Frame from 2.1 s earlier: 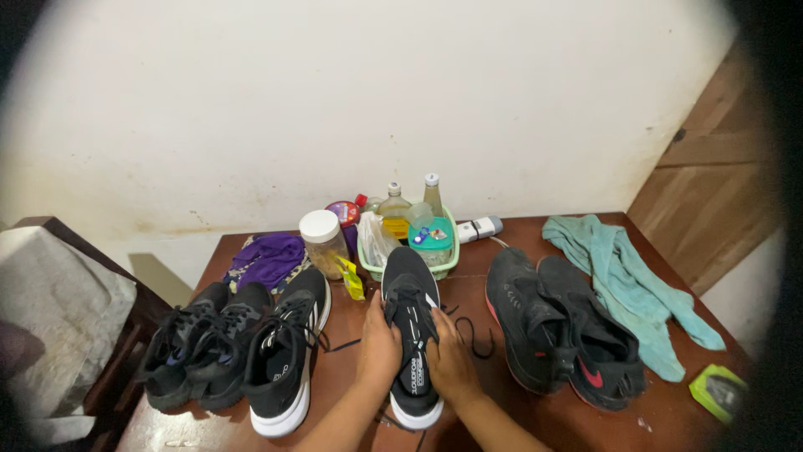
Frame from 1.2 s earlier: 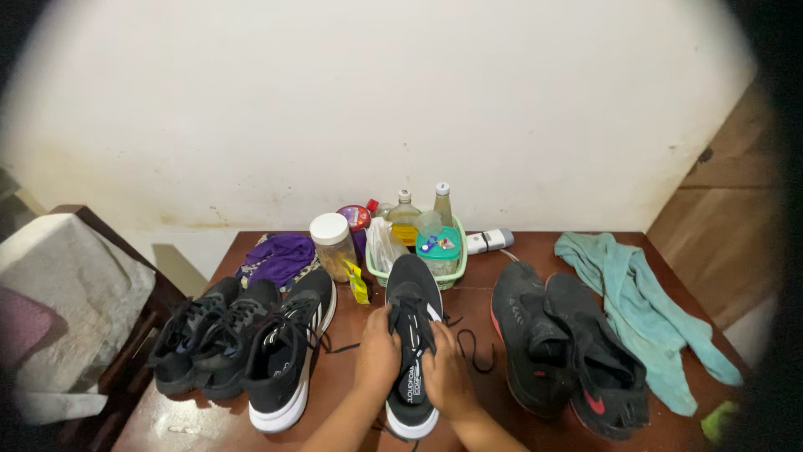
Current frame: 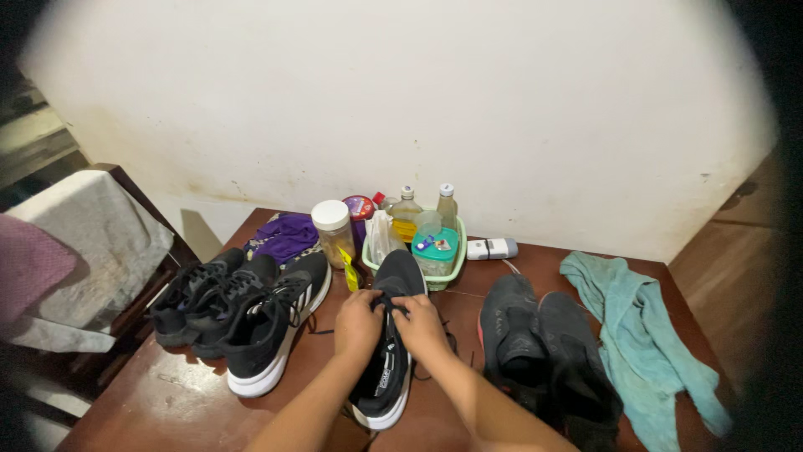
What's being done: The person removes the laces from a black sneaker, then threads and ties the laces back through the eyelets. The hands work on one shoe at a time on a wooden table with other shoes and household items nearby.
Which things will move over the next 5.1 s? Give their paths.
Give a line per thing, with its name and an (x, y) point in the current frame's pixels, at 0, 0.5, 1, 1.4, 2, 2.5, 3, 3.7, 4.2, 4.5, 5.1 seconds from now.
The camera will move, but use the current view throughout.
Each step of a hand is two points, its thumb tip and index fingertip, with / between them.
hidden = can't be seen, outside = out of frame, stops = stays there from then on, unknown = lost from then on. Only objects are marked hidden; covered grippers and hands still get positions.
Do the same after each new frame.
black sneaker with white sole: (390, 339) (380, 340) (373, 338) stops
black shoelace: (389, 305) (382, 304) (386, 289) (384, 293) (394, 299) (395, 300) (385, 298) (390, 301) (387, 300) (396, 302) (394, 302)
left hand: (380, 307)/(378, 294) (374, 308)/(375, 296) (367, 285)/(368, 280) (367, 263)/(367, 257) (378, 293)/(383, 284) (381, 307)/(389, 288) (347, 280)/(347, 275) (372, 291)/(375, 284) (352, 288)/(355, 276) (385, 302)/(384, 302) (379, 298)/(377, 296)
right hand: (395, 315)/(397, 302) (388, 300)/(387, 309) (397, 286)/(394, 280) (398, 276)/(395, 267) (403, 295)/(405, 291) (402, 300)/(403, 297) (401, 305)/(401, 300) (402, 301)/(404, 298) (406, 299)/(407, 297) (398, 301)/(400, 299) (396, 301)/(399, 296)

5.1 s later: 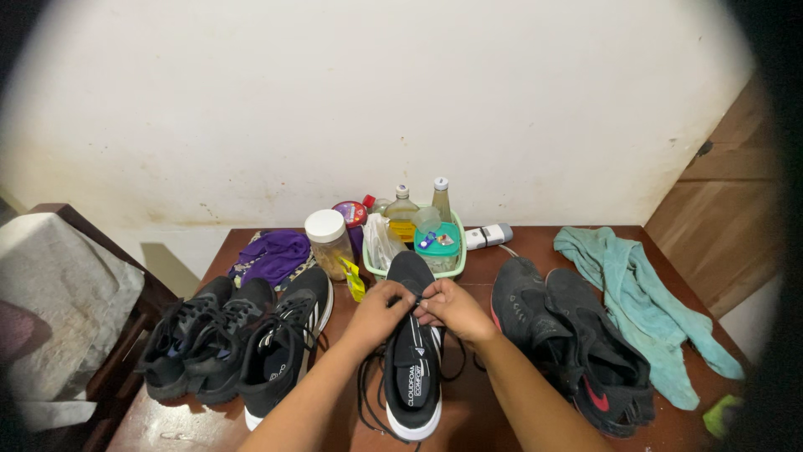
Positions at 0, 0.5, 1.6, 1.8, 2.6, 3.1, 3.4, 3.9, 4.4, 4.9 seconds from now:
left hand: (408, 302)/(404, 300) (400, 313)/(391, 312) (407, 316)/(399, 315) (406, 318)/(399, 318) (407, 316)/(399, 316) (403, 315)/(396, 315) (409, 317)/(403, 319) (411, 313)/(403, 318) (414, 313)/(416, 319) (414, 318)/(414, 323)
right hand: (425, 303)/(425, 297) (417, 338)/(428, 311) (424, 378)/(428, 316) (416, 340)/(422, 309) (429, 346)/(428, 327) (439, 333)/(429, 314) (439, 333)/(431, 313) (442, 344)/(431, 315) (432, 350)/(429, 314) (439, 323)/(436, 318)

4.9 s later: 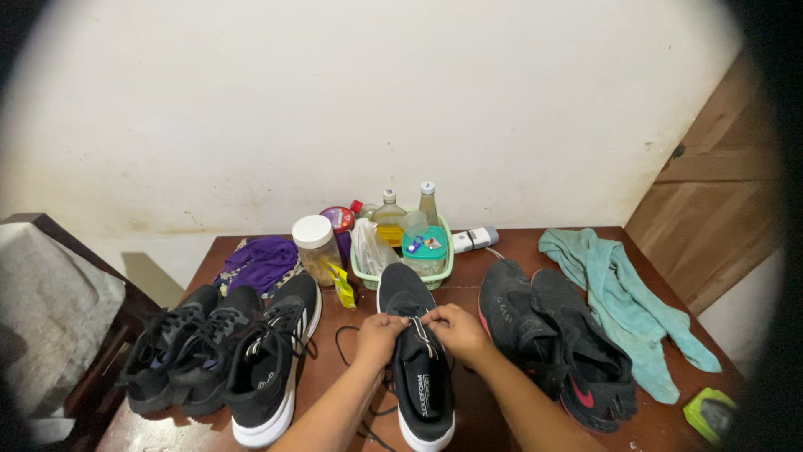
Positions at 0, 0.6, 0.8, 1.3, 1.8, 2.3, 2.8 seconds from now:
black shoelace: (413, 321) (416, 321) (419, 323) (421, 319) (448, 314) (440, 311) (439, 299)
left hand: (406, 321)/(407, 326) (410, 321)/(406, 322) (414, 325)/(410, 320) (396, 319)/(398, 317) (421, 327)/(416, 312) (430, 303)/(424, 300) (434, 293)/(427, 294)
right hand: (432, 326)/(428, 321) (426, 327)/(427, 325) (424, 326)/(426, 324) (449, 307)/(448, 306) (504, 256)/(505, 260) (463, 286)/(460, 277) (447, 283)/(441, 285)

